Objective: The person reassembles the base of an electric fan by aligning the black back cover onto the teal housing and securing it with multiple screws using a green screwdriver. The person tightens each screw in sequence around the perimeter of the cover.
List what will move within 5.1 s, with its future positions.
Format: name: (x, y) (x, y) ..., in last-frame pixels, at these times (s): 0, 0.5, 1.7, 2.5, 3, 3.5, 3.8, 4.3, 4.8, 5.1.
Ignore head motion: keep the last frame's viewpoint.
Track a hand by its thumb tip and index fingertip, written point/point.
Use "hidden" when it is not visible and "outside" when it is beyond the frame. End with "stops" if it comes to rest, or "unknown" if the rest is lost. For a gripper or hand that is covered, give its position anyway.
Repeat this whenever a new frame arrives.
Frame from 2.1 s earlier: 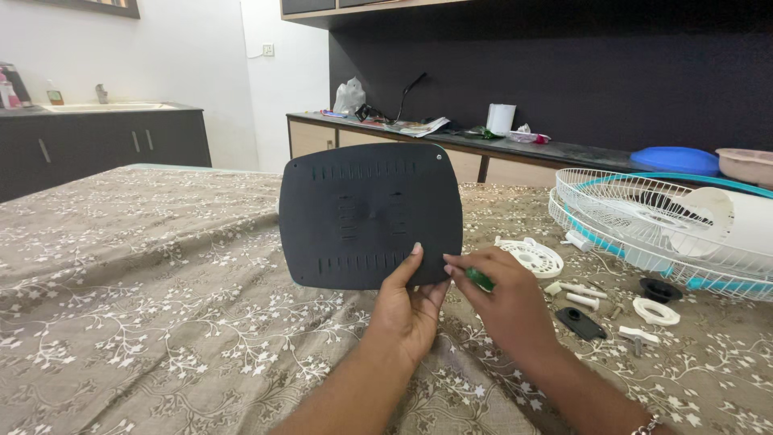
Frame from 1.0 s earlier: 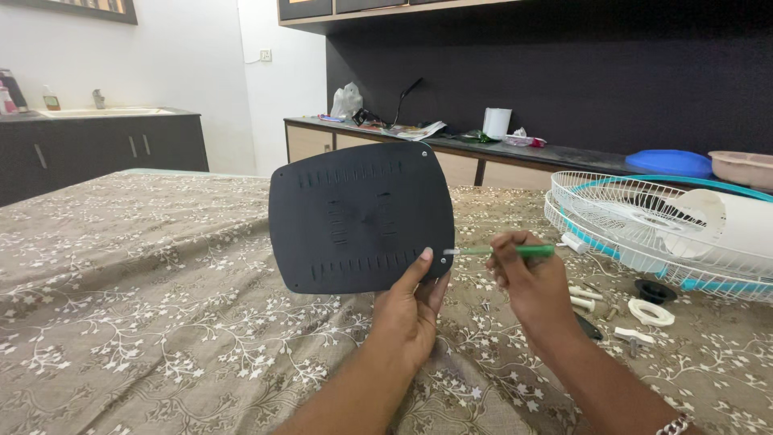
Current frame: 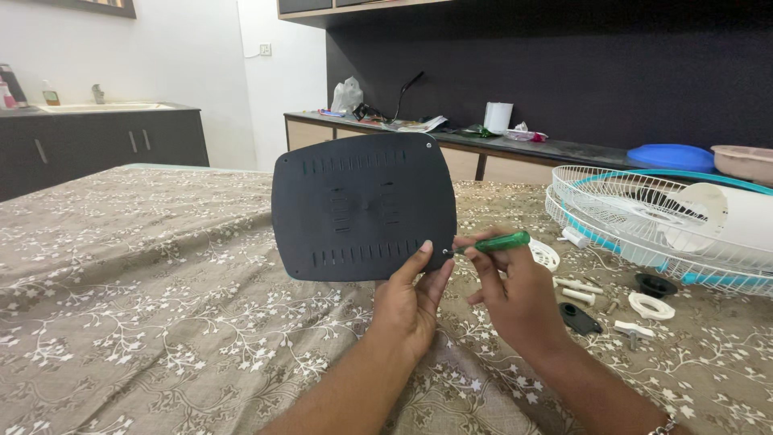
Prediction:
green screwdriver: (493, 244) (478, 247) (472, 244) (473, 247) (474, 249) (475, 247) (477, 249) (476, 249) (480, 246) (498, 244)
right hand: (473, 254)/(476, 236) (463, 258)/(467, 235) (473, 254)/(471, 214) (472, 255)/(472, 217) (471, 260)/(466, 222) (469, 257)/(464, 217) (462, 260)/(464, 216) (455, 261)/(456, 226) (472, 262)/(482, 224) (490, 249)/(507, 226)

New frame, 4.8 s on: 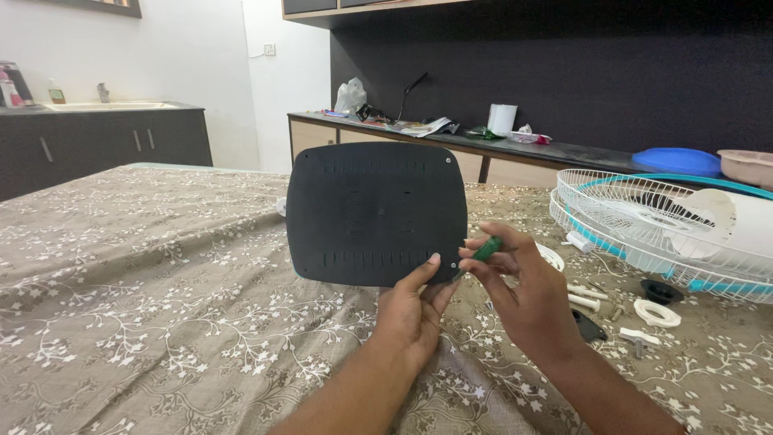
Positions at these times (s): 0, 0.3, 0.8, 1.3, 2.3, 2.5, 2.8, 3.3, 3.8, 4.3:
fan base with black cover: (377, 214) (375, 216) (374, 215) (378, 212) (404, 226) (405, 224) (406, 219) (406, 233) (399, 245) (391, 189)
green screwdriver: (483, 251) (501, 249) (500, 249) (473, 253) (518, 292) (514, 304) (514, 301) (524, 280) (516, 277) (412, 267)
left hand: (435, 260)/(427, 254) (436, 259)/(425, 253) (435, 259)/(421, 250) (435, 260)/(425, 250) (413, 263)/(425, 275) (410, 262)/(418, 273) (405, 259)/(412, 286) (388, 264)/(360, 272) (343, 240)/(345, 252) (341, 222)/(353, 228)
right hand: (475, 267)/(486, 229) (493, 255)/(510, 232) (491, 254)/(509, 233) (473, 270)/(460, 236) (496, 297)/(497, 292) (492, 315)/(490, 306) (488, 310)/(493, 306) (500, 282)/(501, 278) (474, 283)/(476, 277) (381, 268)/(371, 269)

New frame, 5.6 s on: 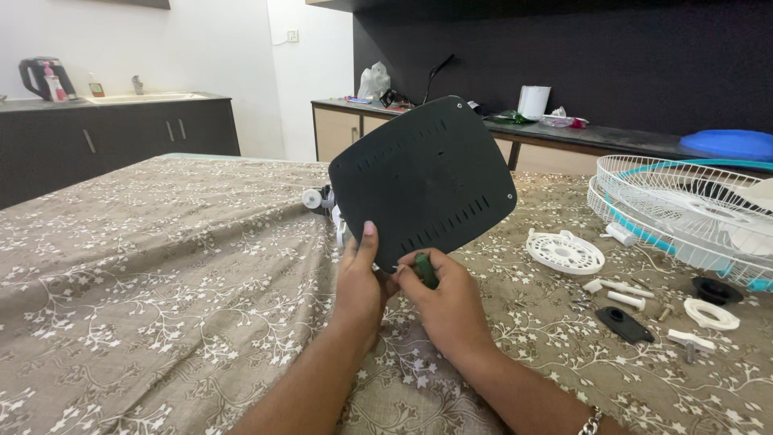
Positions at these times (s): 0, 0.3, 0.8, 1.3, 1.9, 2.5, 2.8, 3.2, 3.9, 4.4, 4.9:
fan base with black cover: (423, 181) (419, 177) (428, 178) (422, 182) (425, 183) (422, 180) (426, 180) (425, 181) (425, 186) (433, 193) (425, 189)
green screwdriver: (426, 271) (418, 272) (428, 263) (429, 274) (424, 278) (426, 276) (422, 276) (420, 280) (417, 281) (432, 270) (449, 246)
small silver screw: (395, 267) (396, 266) (397, 265) (398, 264) (395, 265) (374, 265) (377, 265) (375, 264) (368, 265) (376, 265) (383, 266)
right hand: (403, 268)/(403, 267) (395, 272)/(397, 268) (406, 261)/(402, 261) (406, 268)/(401, 260) (398, 279)/(400, 260) (400, 274)/(398, 251) (394, 274)/(396, 259) (393, 275)/(382, 258) (391, 279)/(381, 262) (400, 264)/(409, 271) (441, 247)/(435, 251)

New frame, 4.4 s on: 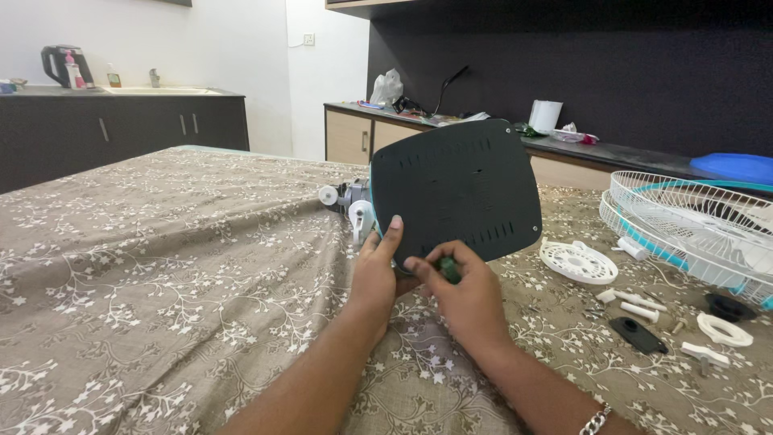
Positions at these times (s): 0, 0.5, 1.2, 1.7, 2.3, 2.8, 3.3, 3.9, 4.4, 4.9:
green screwdriver: (449, 269) (467, 247) (463, 251) (458, 255) (448, 257) (450, 254) (451, 255) (439, 256) (432, 245) (428, 241)
left hand: (394, 221)/(405, 227) (379, 214)/(398, 222) (383, 212)/(404, 226) stops
right hand: (418, 261)/(427, 269) (460, 248)/(453, 252) (445, 258)/(444, 247) (439, 263)/(441, 250) (435, 266)/(432, 248) (432, 262)/(431, 248) (431, 263)/(432, 249) (427, 270)/(446, 216) (437, 248)/(429, 207) (433, 249)/(430, 214)

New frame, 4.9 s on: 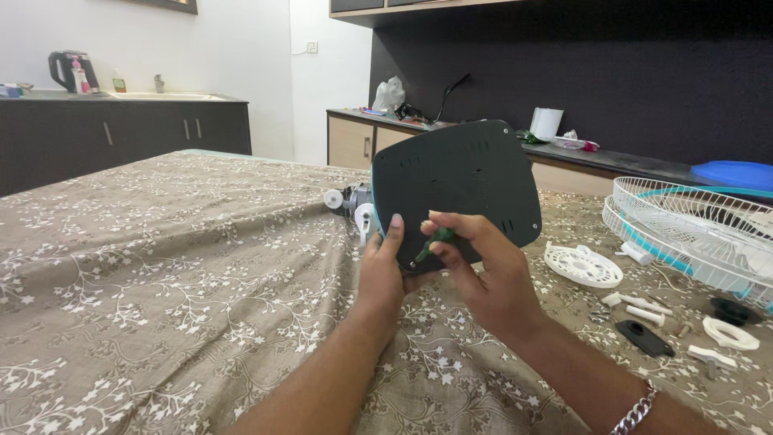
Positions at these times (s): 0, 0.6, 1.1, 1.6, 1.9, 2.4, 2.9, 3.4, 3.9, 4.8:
fan base with black cover: (455, 196) (452, 190) (455, 195) (454, 194) (454, 194) (455, 196) (454, 196) (456, 197) (456, 200) (466, 233)
green screwdriver: (434, 243) (436, 258) (435, 255) (426, 255) (435, 253) (432, 257) (437, 262) (442, 257) (443, 261) (569, 243)
small silver screw: (412, 265) (409, 263) (409, 264) (407, 264) (407, 265) (408, 267) (407, 266) (410, 266) (408, 268) (414, 286)
left hand: (392, 218)/(411, 222) (388, 215)/(404, 222) (389, 217)/(407, 225) (388, 218)/(407, 226) (388, 217)/(407, 223) (390, 219)/(410, 228) (388, 219)/(408, 229) (393, 219)/(411, 227) (393, 220)/(408, 232) (408, 239)/(407, 242)
right hand: (438, 251)/(436, 216) (425, 270)/(424, 225) (429, 268)/(425, 225) (433, 265)/(425, 224) (425, 264)/(422, 222) (424, 271)/(417, 234) (424, 276)/(423, 243) (436, 267)/(439, 236) (435, 271)/(436, 250) (549, 248)/(536, 248)

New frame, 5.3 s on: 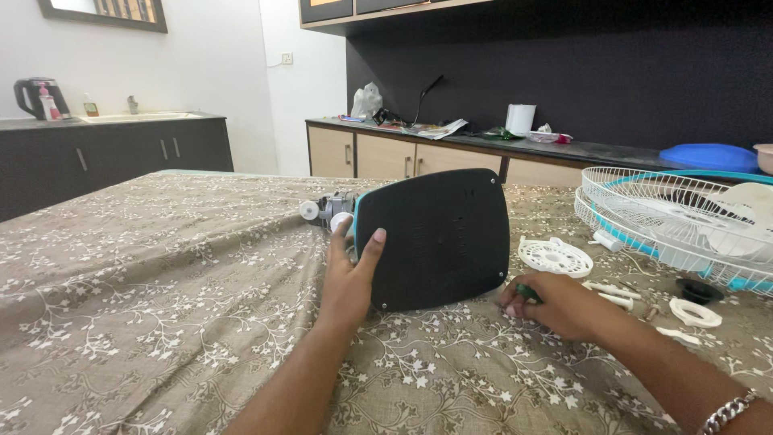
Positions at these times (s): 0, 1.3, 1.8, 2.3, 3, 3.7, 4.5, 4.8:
fan base with black cover: (432, 239) (415, 246) stops
green screwdriver: (528, 294) (408, 226) (393, 205) (389, 195) (426, 216) (430, 305) stops
small silver screw: (384, 306) (359, 308) stops
small silver screw: hidden (360, 215) (350, 201) (350, 199) (353, 199) hidden hidden hidden
left hand: (378, 235)/(352, 221) (339, 220)/(334, 191) (345, 222)/(337, 188) (348, 224)/(340, 189) (368, 221)/(336, 189) (360, 210)/(358, 193) (354, 206)/(362, 187) (364, 203)/(353, 198)
right hand: (510, 311)/(507, 307) (363, 217)/(365, 217) (357, 201)/(353, 201) (356, 199)/(354, 201) (385, 206)/(394, 218) (403, 305)/(421, 309) stops

